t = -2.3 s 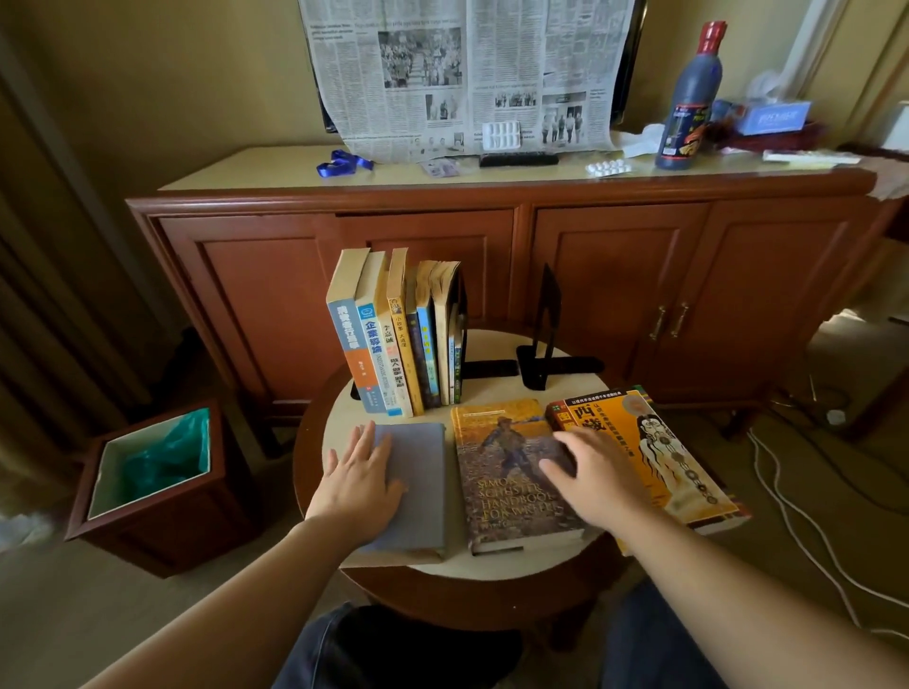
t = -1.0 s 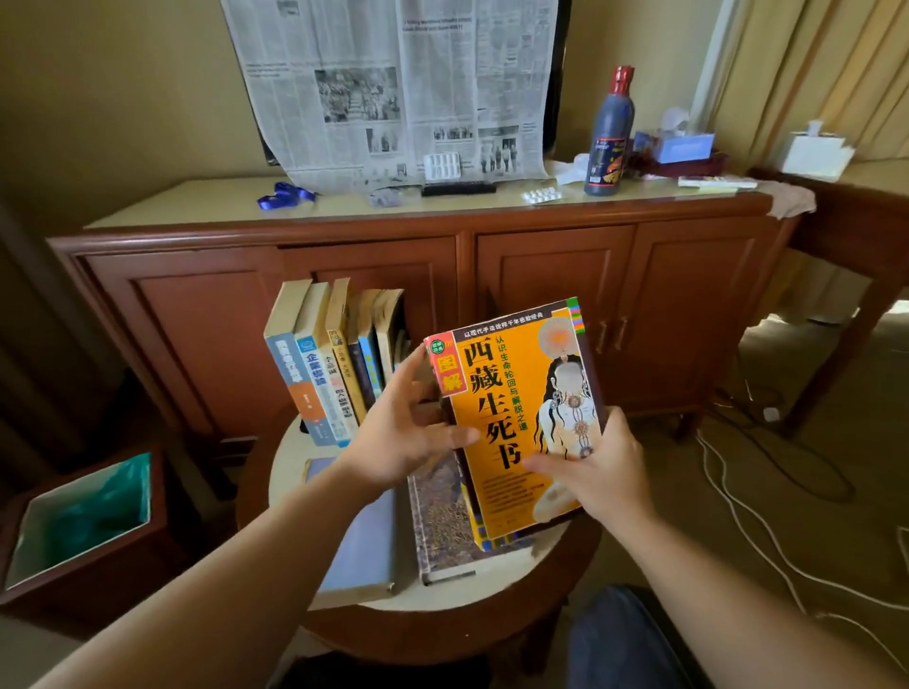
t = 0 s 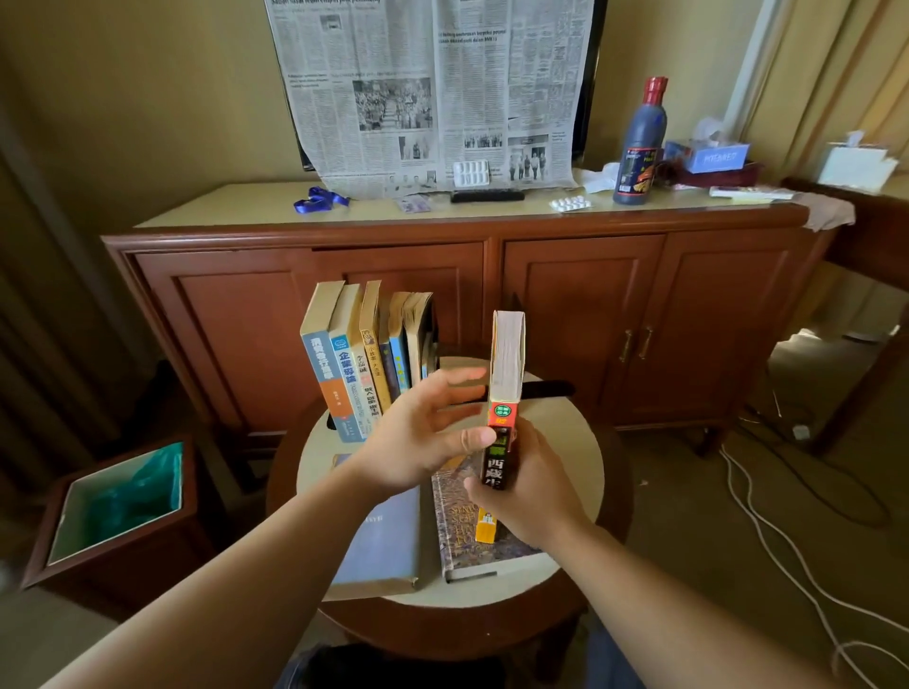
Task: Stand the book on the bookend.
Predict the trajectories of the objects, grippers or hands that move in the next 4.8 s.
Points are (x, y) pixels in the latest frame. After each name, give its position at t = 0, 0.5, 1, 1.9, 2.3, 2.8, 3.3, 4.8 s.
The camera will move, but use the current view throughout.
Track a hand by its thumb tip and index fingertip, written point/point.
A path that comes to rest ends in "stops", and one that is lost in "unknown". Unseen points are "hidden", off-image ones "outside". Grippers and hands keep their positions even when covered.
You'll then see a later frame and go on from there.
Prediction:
orange book with black spine: (501, 412) (496, 369) (454, 333) (447, 344) stops
thick blue-grey book: (381, 537) (381, 537) (381, 537) (381, 537) (367, 522) (360, 523) (364, 506) (498, 425)
left hand: (494, 436)/(478, 376) (429, 464)/(420, 434) (417, 463)/(405, 451) (364, 463)/(358, 430) (363, 491)/(342, 505) (338, 487)/(327, 496) (341, 463)/(328, 469) (477, 422)/(476, 408)
right hand: (470, 477)/(484, 422) (493, 417)/(504, 407) (451, 369)/(461, 369) (426, 428)/(450, 392) (385, 508)/(403, 492) (389, 510)/(400, 467) (428, 503)/(405, 459) (500, 463)/(520, 412)

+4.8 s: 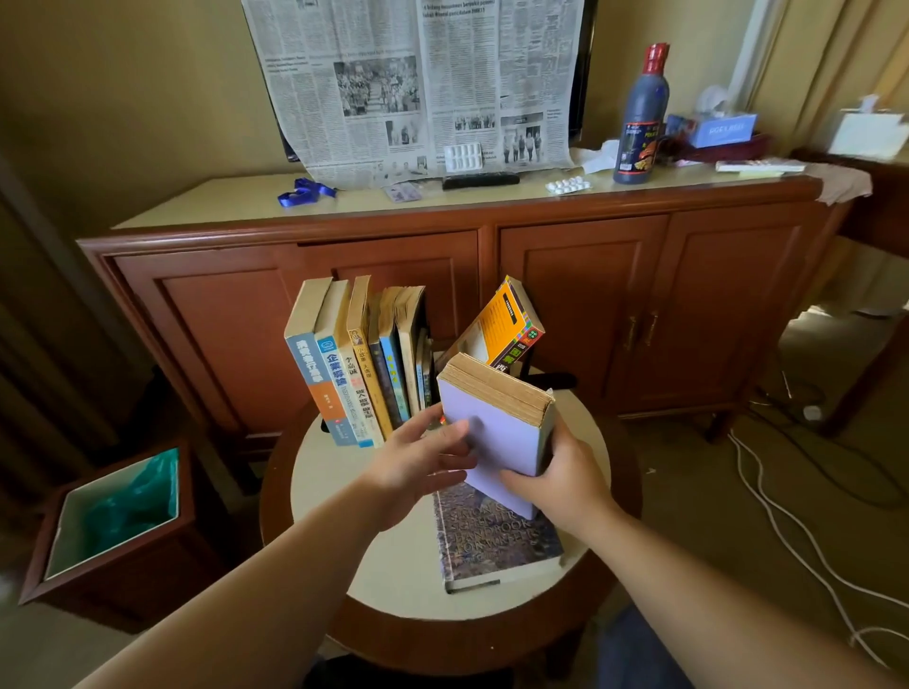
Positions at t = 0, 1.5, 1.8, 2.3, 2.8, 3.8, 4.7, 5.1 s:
orange book with black spine: (497, 331) (432, 338) (421, 335) (419, 337) (448, 341) stops
thick blue-grey book: (496, 430) (493, 332) (451, 321) (444, 348) (472, 354) stops
yellow-brown hardcover handbook: (494, 533) (494, 533) (494, 533) (494, 533) (484, 495) (496, 473) (546, 442) (513, 380)
left hand: (473, 427)/(472, 410) (426, 350)/(439, 290) (423, 350)/(432, 294) (429, 359)/(434, 297) (423, 444)/(408, 429) (490, 480)/(493, 418) (481, 488)/(470, 451) (470, 493)/(457, 446)
right hand: (500, 467)/(520, 413) (499, 380)/(524, 355) (451, 361)/(479, 340) (457, 378)/(470, 361) (501, 456)/(514, 453) (491, 508)/(535, 428) (524, 492)/(540, 477) (504, 434)/(517, 430)

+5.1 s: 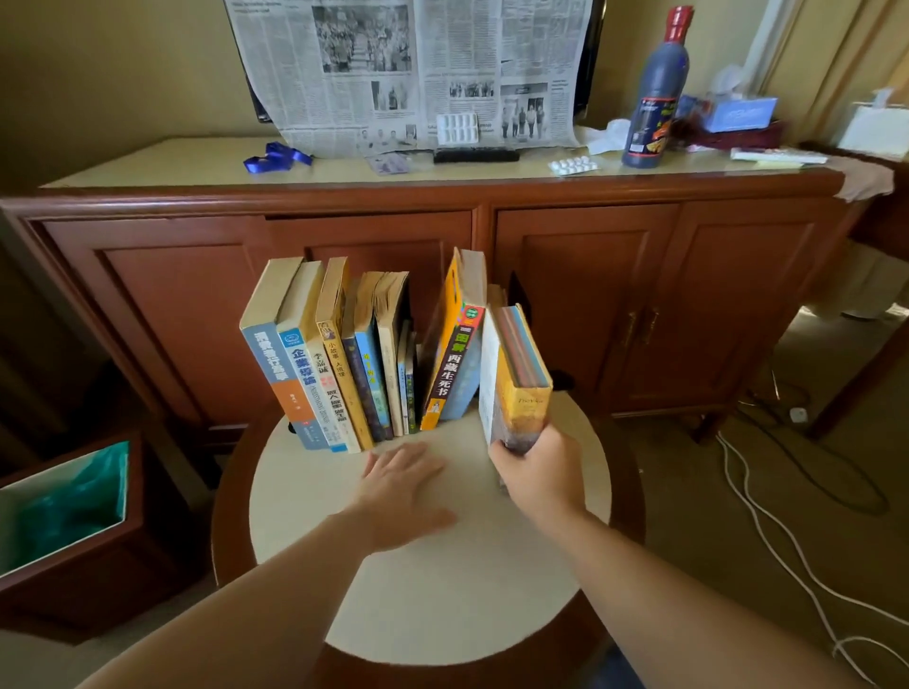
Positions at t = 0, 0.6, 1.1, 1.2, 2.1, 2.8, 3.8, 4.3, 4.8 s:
orange book with black spine: (456, 341) (456, 341) (471, 341) (467, 331) (432, 329) (436, 324) (422, 302) stops
thick blue-grey book: (467, 372) (467, 372) (467, 372) (467, 372) (467, 372) (467, 372) (484, 310) (464, 300) (473, 305)
yellow-brown hardcover handbook: (514, 391) (523, 381) (526, 379) (525, 378) (516, 397) (514, 403) (477, 406) stops
left hand: (456, 510)/(442, 454) (456, 471)/(450, 435) (474, 341)/(516, 295) (474, 333)/(496, 289) (432, 328)/(448, 279) (472, 364)/(484, 293) (471, 373)/(468, 317) (465, 377)/(461, 324) (458, 366)/(459, 313)
right hand: (497, 447)/(512, 442) (502, 426)/(518, 419) (511, 430)/(524, 432) (511, 430)/(523, 431) (508, 433)/(531, 429) (517, 434)/(530, 408) (492, 347)/(497, 301) (457, 331)/(454, 320) (462, 433)/(478, 387)

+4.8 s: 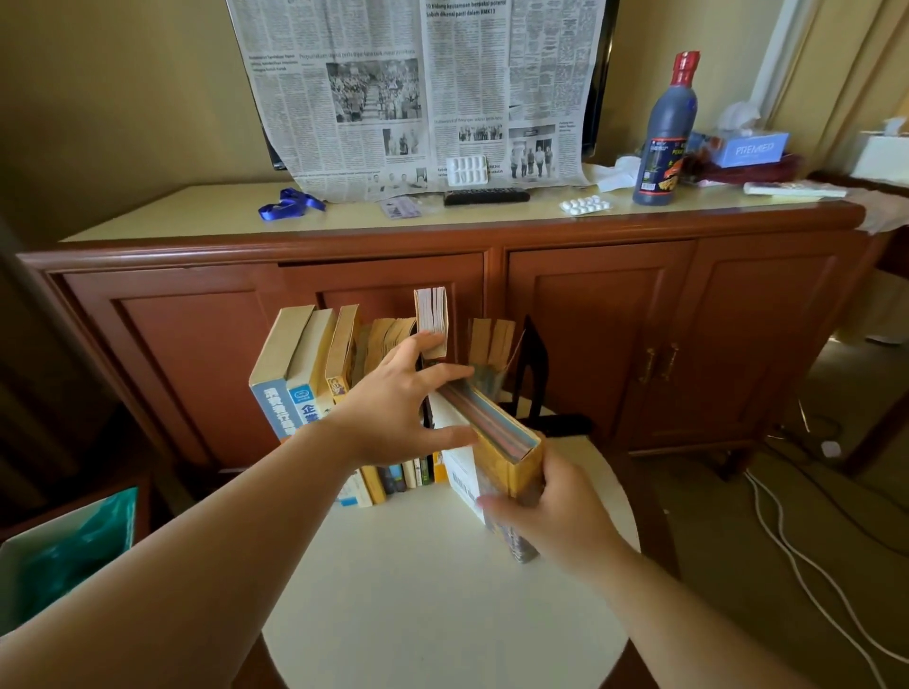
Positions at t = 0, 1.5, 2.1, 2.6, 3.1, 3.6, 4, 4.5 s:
orange book with black spine: (435, 355) (428, 385) (426, 393) (438, 391) stops
thick blue-grey book: (489, 358) (461, 404) (452, 402) (455, 413) (481, 433) (481, 433) (481, 433) (527, 429)
yellow-brown hardcover handbook: (489, 462) (474, 563) (474, 563) (474, 563) (483, 597) (489, 597) (496, 545) (584, 477)
left hand: (474, 424)/(474, 364) (436, 400)/(448, 333) (440, 418)/(426, 329) (453, 541)/(413, 520) (478, 582)/(427, 562) (466, 562)/(454, 575) (452, 498)/(453, 505) (501, 410)/(494, 425)
right hand: (480, 498)/(495, 445) (449, 434)/(463, 435) (447, 430)/(456, 397) (468, 435)/(482, 385) (497, 513)/(526, 476) (509, 508)/(533, 489) (545, 610)/(541, 500) (592, 536)/(608, 513)

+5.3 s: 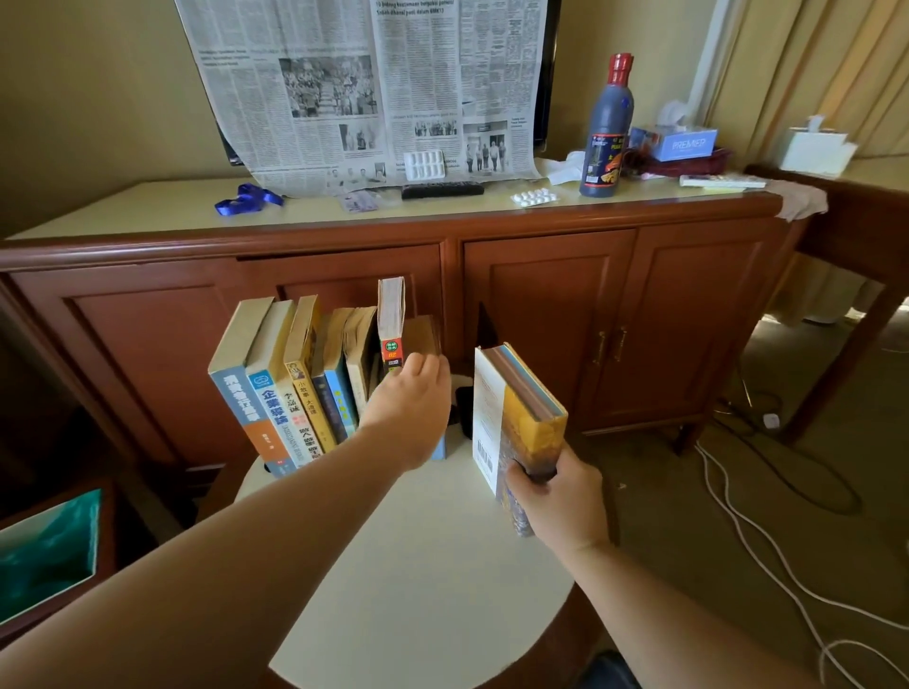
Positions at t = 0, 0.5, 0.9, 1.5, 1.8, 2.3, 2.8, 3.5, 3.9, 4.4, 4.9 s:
thick blue-grey book: (426, 372) (417, 391) (415, 388) (423, 391) stops
yellow-brown hardcover handbook: (516, 430) (447, 373) (442, 371) (452, 373) stops
left hand: (429, 412)/(443, 352) (395, 397)/(421, 339) (399, 399)/(417, 341) (371, 519)/(371, 479) (341, 546)/(326, 505) (329, 526)/(298, 499) (340, 516)/(347, 474) (327, 511)/(353, 457) (325, 515)/(351, 462) (326, 509)/(352, 459) (328, 506)/(353, 452)
right hand: (511, 465)/(529, 466) (433, 400)/(452, 390) (440, 404)/(454, 374) (455, 474)/(484, 431) (453, 518)/(471, 472) (410, 511)/(463, 488) (401, 502)/(433, 469) (396, 505)/(432, 466) stops

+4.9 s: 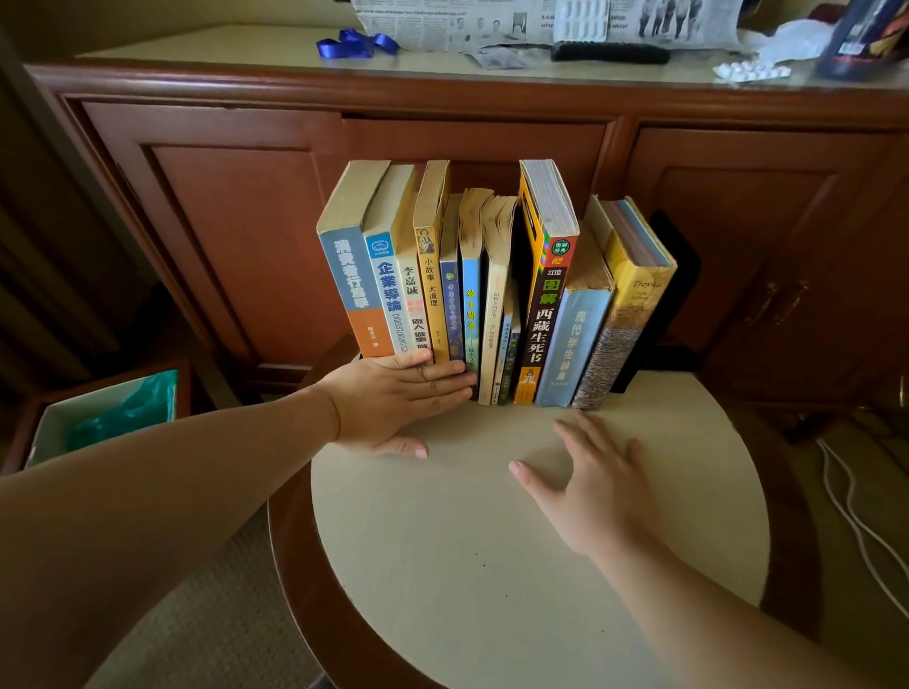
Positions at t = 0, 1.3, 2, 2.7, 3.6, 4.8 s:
left hand: (432, 441)/(464, 382) (438, 433)/(467, 372) (479, 438)/(508, 367) (481, 432)/(507, 365) (517, 441)/(549, 379) (465, 389)/(458, 378)
right hand: (519, 461)/(557, 423) (520, 460)/(556, 419) (522, 459)/(556, 421) (520, 459)/(556, 420) (565, 398)/(625, 366) (551, 378)/(602, 325)

